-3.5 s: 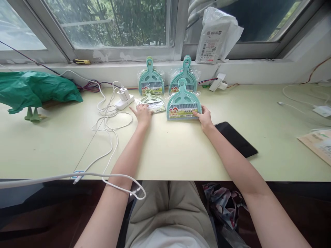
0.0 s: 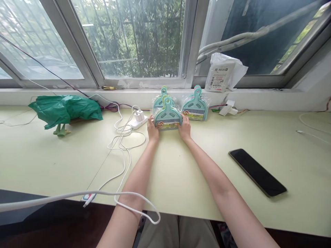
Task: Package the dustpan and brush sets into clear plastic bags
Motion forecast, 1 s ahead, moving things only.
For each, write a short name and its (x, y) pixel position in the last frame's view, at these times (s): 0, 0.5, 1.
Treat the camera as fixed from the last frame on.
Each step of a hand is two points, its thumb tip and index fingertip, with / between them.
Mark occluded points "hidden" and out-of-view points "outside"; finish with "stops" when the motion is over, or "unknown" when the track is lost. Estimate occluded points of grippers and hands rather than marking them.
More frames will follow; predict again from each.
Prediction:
teal dustpan and brush set in clear bag: (168, 117) (164, 108) (164, 107)
light green dustpan and brush set in clear bag: (167, 114) (164, 106) (164, 105)
left hand: (158, 126)/(153, 114) (156, 116)/(153, 108) (157, 114)/(151, 107)
right hand: (178, 123)/(180, 114) (174, 114)/(176, 107) (173, 112)/(175, 103)

